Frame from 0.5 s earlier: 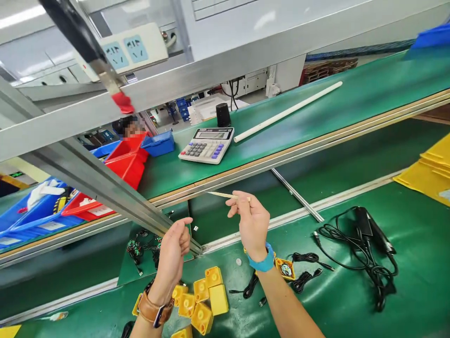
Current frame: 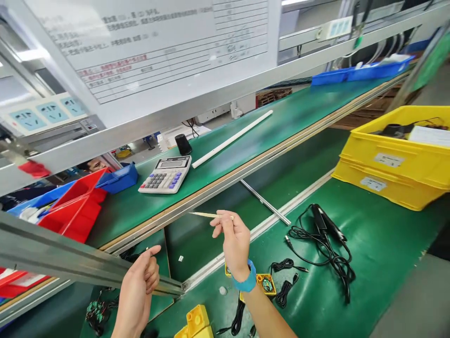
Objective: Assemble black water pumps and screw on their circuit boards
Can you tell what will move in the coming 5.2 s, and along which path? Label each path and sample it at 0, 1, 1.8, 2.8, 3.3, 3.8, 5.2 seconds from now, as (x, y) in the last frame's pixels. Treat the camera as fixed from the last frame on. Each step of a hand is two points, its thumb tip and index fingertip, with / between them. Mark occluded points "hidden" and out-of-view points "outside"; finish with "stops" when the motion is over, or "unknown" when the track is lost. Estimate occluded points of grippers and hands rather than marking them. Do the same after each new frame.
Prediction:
long metal screwdriver bit: (209, 215) (353, 184) (302, 143) (254, 204) outside outside hidden
black electric screwdriver: (332, 226) hidden hidden hidden hidden hidden (323, 222)
left hand: (153, 246)/(160, 246) (290, 214)/(286, 224) (279, 146)/(282, 167) unknown
right hand: (226, 212)/(217, 213) (390, 180)/(357, 183) (315, 132)/(301, 143) (266, 197)/(248, 202) outside outside (315, 213)/(323, 215)

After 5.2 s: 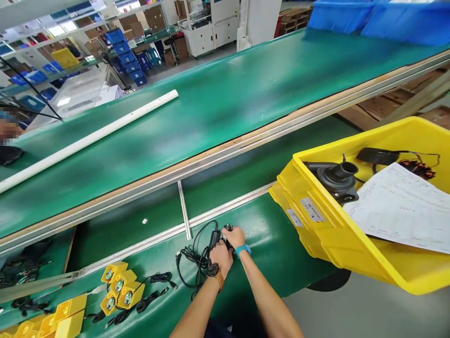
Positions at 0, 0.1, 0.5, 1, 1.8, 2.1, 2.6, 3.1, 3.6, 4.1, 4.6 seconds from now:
long metal screwdriver bit: hidden hidden (244, 273) (238, 296) (250, 299) (256, 308) (267, 322) (268, 328) (270, 333) (261, 254) (261, 217)
black electric screwdriver: (228, 238) (231, 239) (231, 275) (227, 297) (241, 304) (248, 310) (256, 324) (256, 332) (259, 334) (246, 272) (255, 243)
black power cord with adapter: (200, 255) (200, 255) (200, 255) (200, 255) (200, 255) (200, 255) (200, 255) (200, 255) (200, 255) (200, 255) (207, 267)
left hand: (228, 249)/(225, 245) (230, 246)/(228, 244) (237, 273)/(233, 284) (231, 298)/(226, 309) (248, 304)/(240, 315) (252, 316)/(242, 317) (261, 331)/(252, 329) outside (266, 337)/outside (253, 272)/(250, 279) (187, 268)/(196, 270)
right hand: (224, 229)/(227, 234) (228, 234)/(232, 239) (235, 267)/(243, 287) (234, 297)/(239, 321) (259, 298)/(264, 310) (261, 307)/(262, 319) (269, 320)/(281, 335) (271, 336)/outside (275, 332)/outside (274, 277)/(271, 254) (245, 243)/(250, 239)

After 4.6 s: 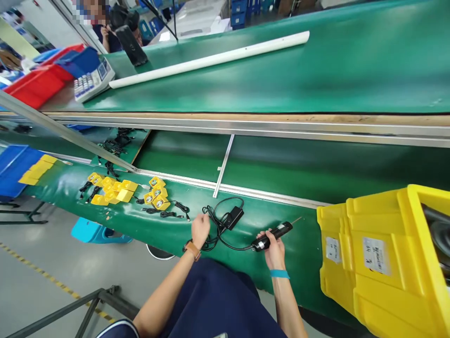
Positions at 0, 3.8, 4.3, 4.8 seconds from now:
black power cord with adapter: (221, 223) outside outside outside

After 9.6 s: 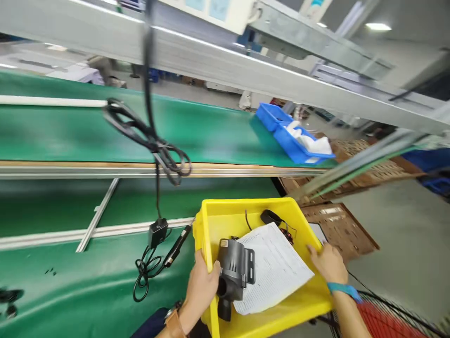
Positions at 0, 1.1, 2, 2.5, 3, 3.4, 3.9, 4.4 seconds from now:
black pump housing: (233, 272) (244, 277) (116, 311) (35, 333) (48, 315) (30, 329) (40, 326) (50, 316)
copper-wound stator with wired cap: (285, 235) (287, 238) (324, 224) (241, 268) outside outside (39, 330) (117, 297)
bundled black pump cable: hidden (302, 282) (291, 282) (250, 314) outside (169, 337) stops
left hand: (213, 263)/(206, 250) (252, 264)/(230, 233) unknown
right hand: (313, 239)/(323, 236) (268, 222)/(268, 221) (339, 237)/(335, 217) unknown

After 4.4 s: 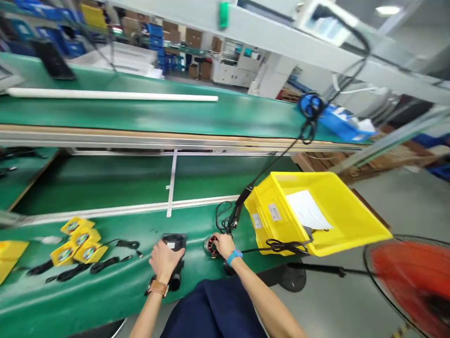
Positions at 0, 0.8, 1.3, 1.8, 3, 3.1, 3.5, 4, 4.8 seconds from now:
copper-wound stator with wired cap: (212, 246) (224, 245) (224, 245) (224, 245) (224, 245) (224, 245) (223, 246) (221, 245) (236, 298)
bundled black pump cable: (287, 246) (298, 242) (326, 246) (203, 297) (230, 323) (239, 328) outside (216, 313) hidden
left hand: (181, 246)/(165, 242) (249, 251)/(247, 239) unknown
right hand: (213, 240)/(214, 238) (322, 241)/(321, 245) (362, 257)/(357, 262) (247, 336)/(250, 325) unknown

